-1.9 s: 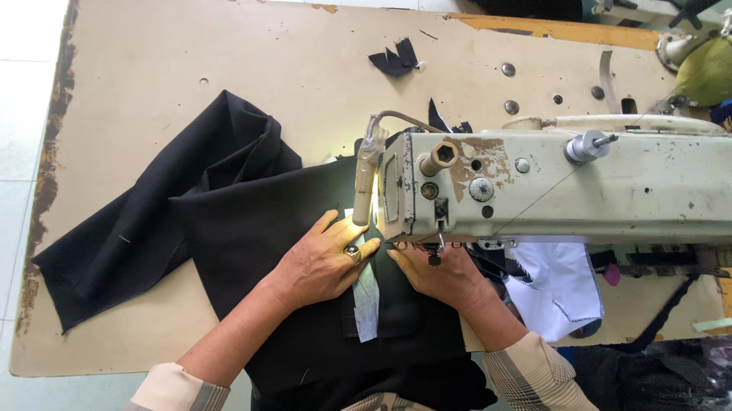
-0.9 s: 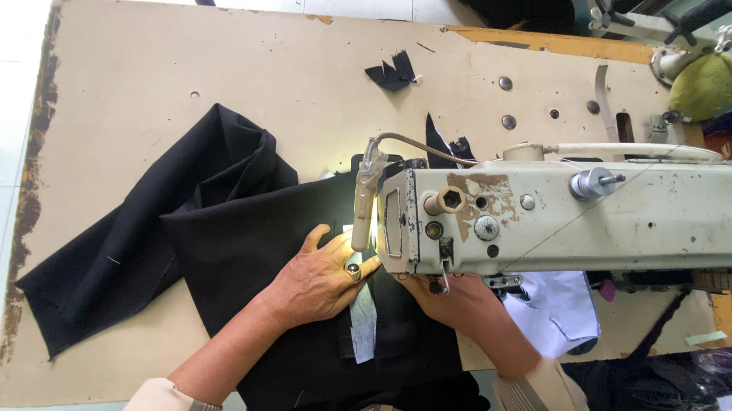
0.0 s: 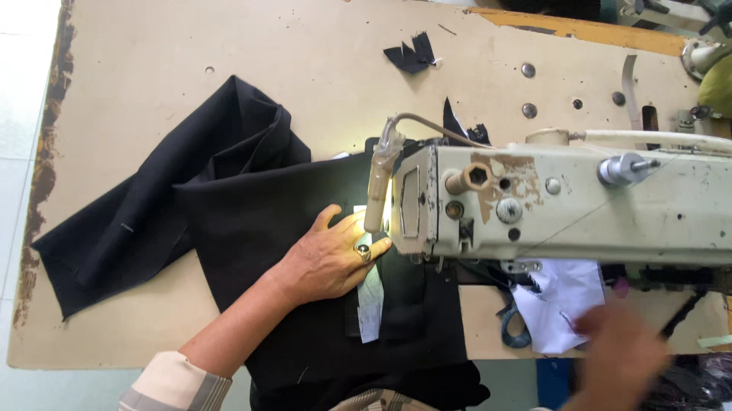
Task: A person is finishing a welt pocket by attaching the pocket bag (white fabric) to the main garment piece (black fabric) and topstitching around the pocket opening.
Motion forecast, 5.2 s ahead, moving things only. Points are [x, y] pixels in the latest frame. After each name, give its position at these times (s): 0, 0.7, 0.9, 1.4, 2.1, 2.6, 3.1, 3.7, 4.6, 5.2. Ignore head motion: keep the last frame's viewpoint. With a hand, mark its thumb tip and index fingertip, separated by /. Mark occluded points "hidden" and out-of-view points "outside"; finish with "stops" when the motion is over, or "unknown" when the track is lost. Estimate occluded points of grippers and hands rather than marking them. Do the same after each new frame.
black trouser piece with white pocket bag: [280, 215] [284, 228] [284, 229] [285, 227] [284, 226] [286, 227] [286, 225] [287, 227] [286, 203] [289, 172]
left hand: [372, 259]/[387, 242] [366, 298]/[387, 292] [366, 303]/[384, 298] [369, 319]/[372, 318] [373, 319]/[364, 323] [372, 315]/[384, 311] [369, 319]/[383, 311] [377, 318]/[390, 310] [372, 298]/[386, 287] [373, 263]/[383, 255]
right hand: [619, 339]/[596, 320] [436, 294]/[422, 278] [429, 295]/[414, 285] [395, 328]/[396, 321] [403, 325]/[400, 320] [396, 334]/[396, 329] [393, 344]/[402, 335] [399, 294]/[398, 264] [402, 278]/[427, 286] [419, 250]/[413, 231]

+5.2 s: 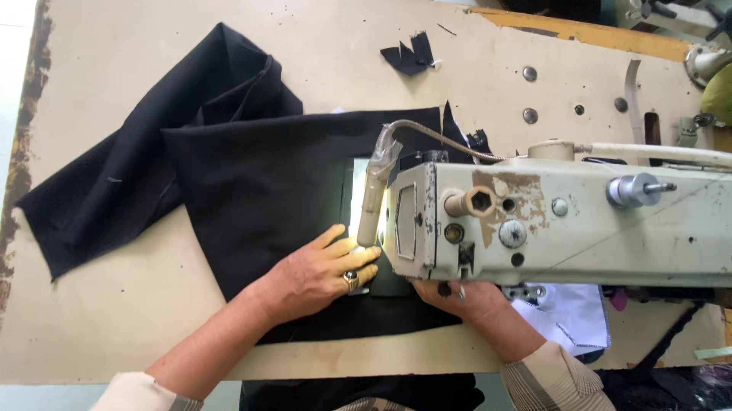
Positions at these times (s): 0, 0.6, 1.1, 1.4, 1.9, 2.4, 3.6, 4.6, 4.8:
black trouser piece with white pocket bag: [277, 180] [276, 179] [277, 177] [278, 177] [277, 175] [281, 155] [278, 152] stops
left hand: [363, 275]/[374, 267] [359, 284]/[368, 276] [362, 284]/[373, 276] [363, 286]/[375, 280] [363, 284]/[376, 277] [362, 257]/[377, 253] [371, 254]/[379, 251] [367, 246]/[367, 245] [364, 247]/[365, 245]
right hand: [412, 261]/[406, 241] [402, 263]/[410, 280] [390, 287]/[381, 283] [388, 297]/[379, 279] [393, 296]/[376, 274] [390, 267]/[386, 259] [386, 266]/[393, 273] [403, 269]/[411, 266] [393, 273]/[410, 279]

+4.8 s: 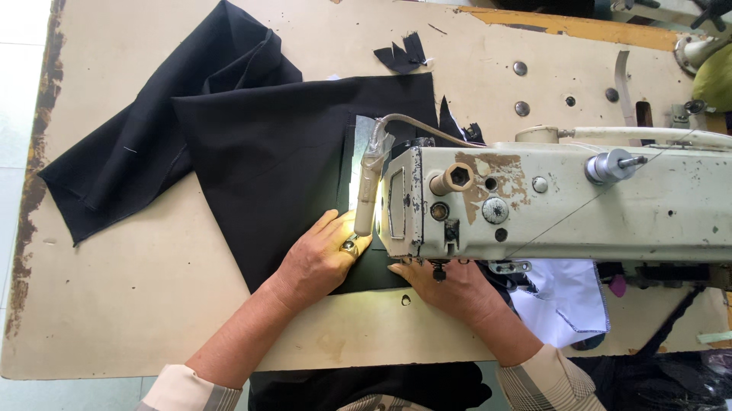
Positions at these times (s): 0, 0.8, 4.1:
left hand: [363, 241]/[364, 239] [356, 238]/[360, 232] [372, 259]/[379, 243]
right hand: [391, 264]/[409, 270] [402, 269]/[405, 269] [718, 313]/[694, 315]

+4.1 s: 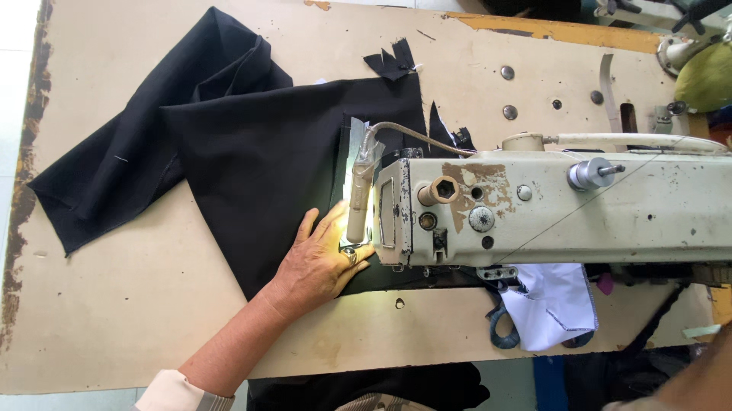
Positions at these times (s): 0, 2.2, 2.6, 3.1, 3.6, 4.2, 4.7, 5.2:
black trouser piece with white pocket bag: [268, 151] [251, 227] [241, 249] [242, 244] [241, 249] [240, 249] [228, 290] [231, 286]
black thread snips: hidden [476, 267] [479, 278] [392, 321] [387, 324] [378, 308] [365, 376] [383, 290]
left hand: [366, 263]/[373, 247] [351, 338]/[362, 315] [374, 320]/[366, 314] [346, 320]/[360, 286] [356, 309]/[355, 307] [348, 293]/[353, 274] [338, 282]/[343, 283] [324, 269]/[326, 270]
right hand: [702, 308]/[679, 311] [481, 296]/[488, 272] [494, 290]/[487, 278] [387, 331]/[392, 309] [380, 332]/[386, 313] [375, 318]/[378, 298] [361, 386]/[359, 359] [379, 300]/[389, 282]

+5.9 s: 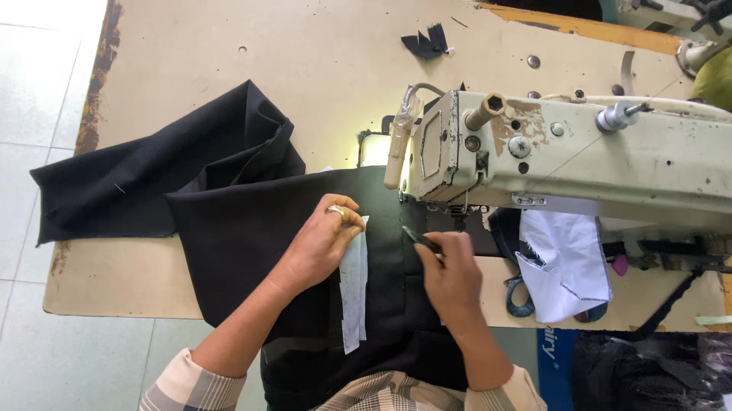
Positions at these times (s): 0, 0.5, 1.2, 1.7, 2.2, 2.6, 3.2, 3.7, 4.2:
black trouser piece with white pocket bag: [274, 232] [270, 235] [267, 217] [266, 215] [273, 211] [271, 210] [270, 210] [274, 213] [268, 217]
black thread snips: [423, 241] [408, 334] [436, 290] [425, 274] [434, 273] [411, 273] [435, 252] [428, 274] [365, 302]
left hand: [356, 227]/[359, 227] [322, 230]/[339, 224] [299, 264]/[312, 254] [319, 256]/[302, 243] [375, 256]/[371, 264] [371, 259]/[370, 262] [363, 258]/[361, 260] [360, 255]/[359, 259] [319, 273]/[302, 246]
right hand: [422, 247]/[430, 239] [404, 331]/[406, 319] [423, 284]/[413, 267] [416, 276]/[407, 257] [432, 279]/[425, 269] [403, 278]/[410, 263] [420, 254]/[433, 247] [416, 263]/[417, 266] [369, 291]/[355, 265]

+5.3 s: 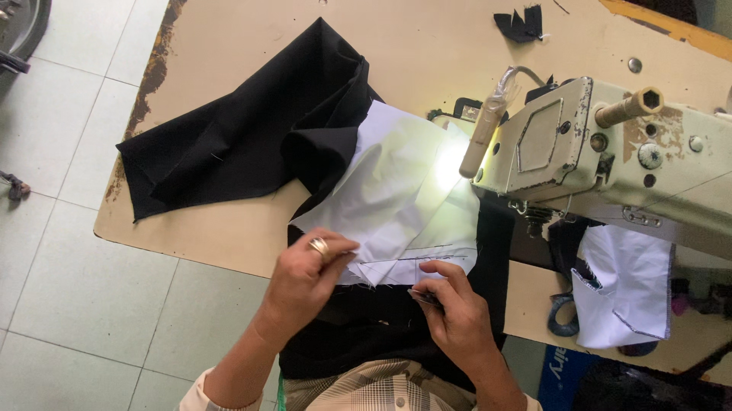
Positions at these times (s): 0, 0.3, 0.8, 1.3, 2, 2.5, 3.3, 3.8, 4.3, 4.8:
black thread snips: [427, 298] [419, 312] [436, 294] [409, 248] [436, 262] [426, 272] [425, 272] [421, 301] [417, 297] [425, 272]
left hand: [351, 254]/[354, 245] [381, 277]/[383, 261] [360, 267]/[362, 255] [356, 264]/[364, 246] [403, 262]/[402, 258] [394, 264]/[393, 267] [397, 263]/[396, 268] [398, 257]/[374, 239] [391, 253]/[375, 258] [389, 264]/[379, 267]
right hand: [418, 295]/[418, 291] [409, 309]/[409, 303] [417, 294]/[416, 296] [388, 252]/[387, 258] [425, 272]/[430, 241] [419, 269]/[422, 259] [414, 267]/[420, 265] [406, 299]/[415, 266] [407, 291]/[409, 262] [412, 270]/[416, 258]

